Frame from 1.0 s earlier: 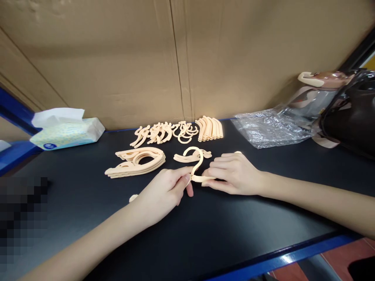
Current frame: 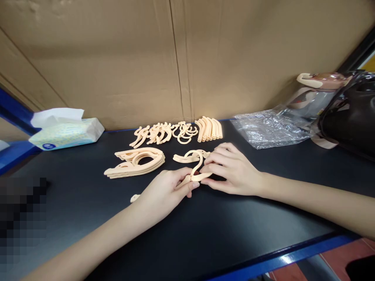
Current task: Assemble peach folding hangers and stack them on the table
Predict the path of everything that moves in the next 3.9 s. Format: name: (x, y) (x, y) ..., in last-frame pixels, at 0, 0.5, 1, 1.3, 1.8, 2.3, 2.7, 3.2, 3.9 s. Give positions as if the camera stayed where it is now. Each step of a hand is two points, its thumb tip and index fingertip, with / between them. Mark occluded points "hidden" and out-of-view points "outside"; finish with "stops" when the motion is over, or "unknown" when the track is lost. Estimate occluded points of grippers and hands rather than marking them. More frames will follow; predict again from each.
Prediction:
peach folding hanger with hook: (193, 175) (195, 174) (196, 172) (197, 173) (207, 173) (206, 170) (207, 169) (210, 172) (207, 174)
left hand: (199, 182)/(191, 192) (200, 182)/(189, 192) (200, 183)/(194, 189) (199, 183)/(194, 188) (200, 197)/(200, 189) (193, 187)/(190, 184) (189, 183)/(190, 183) (194, 187)/(197, 185) (194, 185)/(196, 181)
right hand: (204, 179)/(207, 174) (204, 177)/(205, 171) (203, 176)/(202, 162) (204, 176)/(197, 168) (206, 167)/(209, 167) (215, 164)/(211, 169) (215, 162)/(213, 168) (214, 161)/(216, 168) (209, 170)/(212, 168)

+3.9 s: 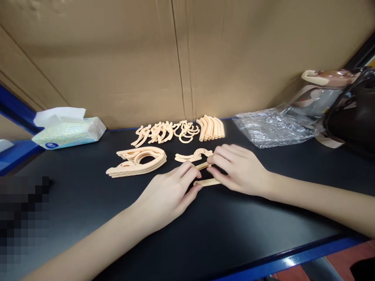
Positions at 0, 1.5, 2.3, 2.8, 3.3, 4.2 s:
peach folding hanger with hook: (210, 173) (220, 161) (220, 159) (223, 152) stops
peach notched hanger extension piece: (189, 158) (189, 158) (189, 158) (192, 160) (190, 170) (195, 180)
left hand: (197, 185)/(199, 181) (184, 168)/(194, 155) (188, 169)/(191, 149) (189, 172)/(196, 167) (193, 177)/(193, 173) (187, 187)/(192, 185)
right hand: (212, 169)/(215, 168) (215, 180)/(205, 178) (212, 179)/(207, 177) (212, 172)/(207, 170) (212, 170)/(203, 167) (210, 168)/(207, 166)

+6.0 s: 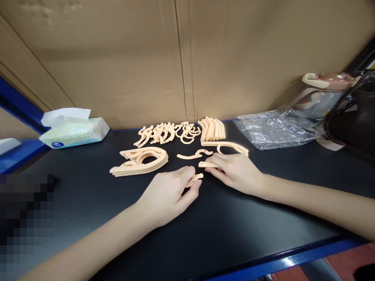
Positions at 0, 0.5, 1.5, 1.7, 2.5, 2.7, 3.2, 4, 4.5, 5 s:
peach folding hanger with hook: (226, 151) (224, 152) (221, 155) stops
peach notched hanger extension piece: (192, 181) (189, 188) (192, 179) (191, 181) (187, 175) (185, 165) (190, 170) (190, 176) (191, 177) (191, 179)
left hand: (197, 181)/(186, 191) (193, 188)/(185, 193) (199, 183)/(189, 188) (201, 183)/(187, 187) (193, 172)/(185, 183) (190, 169)/(186, 177) (195, 171)/(187, 184) (192, 178)/(186, 187) (198, 185)/(184, 187) (199, 186)/(185, 189)
right hand: (209, 168)/(206, 166) (208, 170)/(207, 170) (207, 176)/(204, 174) (207, 177)/(204, 174) (207, 177)/(204, 175) (207, 178)/(204, 175) (208, 178)/(204, 176) (207, 180)/(204, 176) (208, 182)/(204, 176) (209, 184)/(202, 176)

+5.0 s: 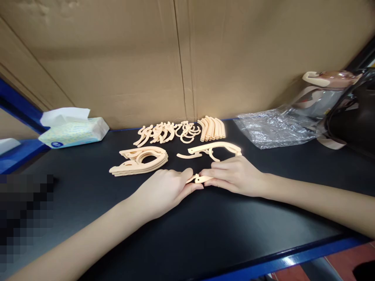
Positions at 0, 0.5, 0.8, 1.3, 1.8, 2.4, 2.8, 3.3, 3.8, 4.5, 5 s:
left hand: (198, 186)/(184, 189) (197, 185)/(183, 188) (198, 185)/(184, 188) (197, 185)/(184, 187) (198, 184)/(185, 185) (199, 186)/(184, 189) (198, 184)/(184, 192) (196, 176)/(184, 188) (199, 187)/(186, 189) stops

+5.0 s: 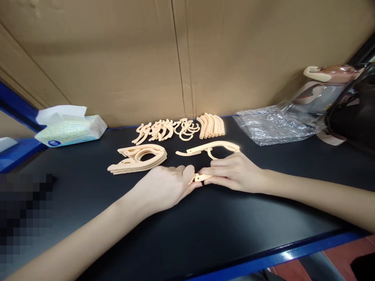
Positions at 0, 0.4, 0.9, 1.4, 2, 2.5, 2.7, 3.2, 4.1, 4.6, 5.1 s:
peach folding hanger with hook: (217, 155) (217, 155) (217, 155) (215, 159) (216, 159) (216, 158) (215, 158) (215, 159) (218, 167) (219, 169) (223, 164)
peach notched hanger extension piece: (191, 180) (191, 180) (192, 182) (193, 184) (191, 184) (190, 185) (190, 187) (190, 189) (178, 188) (171, 188) (185, 177)
left hand: (196, 182)/(183, 184) (196, 182)/(182, 182) (196, 182)/(182, 184) (196, 184)/(183, 185) (198, 186)/(184, 186) (198, 185)/(183, 187) (197, 186)/(184, 188) (197, 187)/(186, 190) (195, 188)/(188, 194) (197, 196)/(191, 197) (208, 198)/(206, 196)
right hand: (209, 180)/(199, 173) (208, 181)/(200, 176) (209, 182)/(199, 175) (208, 186)/(201, 183) (207, 185)/(202, 182) (208, 185)/(200, 181) (207, 184)/(200, 181) (207, 186)/(199, 181) (214, 153)/(215, 155) (212, 155)/(212, 156) (217, 145)/(214, 144)

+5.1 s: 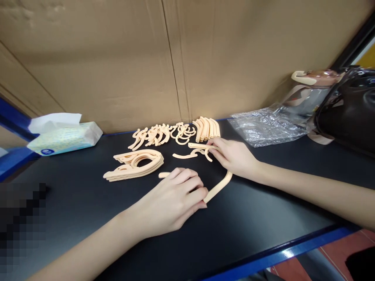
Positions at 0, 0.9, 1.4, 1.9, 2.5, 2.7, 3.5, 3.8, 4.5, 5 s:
peach folding hanger with hook: (219, 167) (216, 165) (216, 165) (214, 168) (213, 166) (211, 165) (209, 174) (210, 180) (209, 191) (206, 198)
peach notched hanger extension piece: (182, 182) (197, 172) (203, 174) (209, 178) (208, 185) hidden hidden hidden hidden hidden
left hand: (205, 201)/(203, 199) (201, 198)/(199, 194) (196, 195)/(196, 200) (193, 198)/(206, 196) (194, 194)/(209, 190) (192, 186)/(205, 183) (190, 180)/(197, 175) (193, 182)/(197, 175) (191, 184)/(199, 179) (195, 189)/(201, 181)
right hand: (213, 148)/(210, 148) (211, 147)/(209, 148) (211, 149)/(209, 148) (208, 151)/(207, 151) (209, 152)/(207, 151) (208, 155)/(206, 153) (205, 168)/(199, 160) (204, 175)/(197, 165) (202, 182)/(203, 176) (206, 158)/(212, 165)

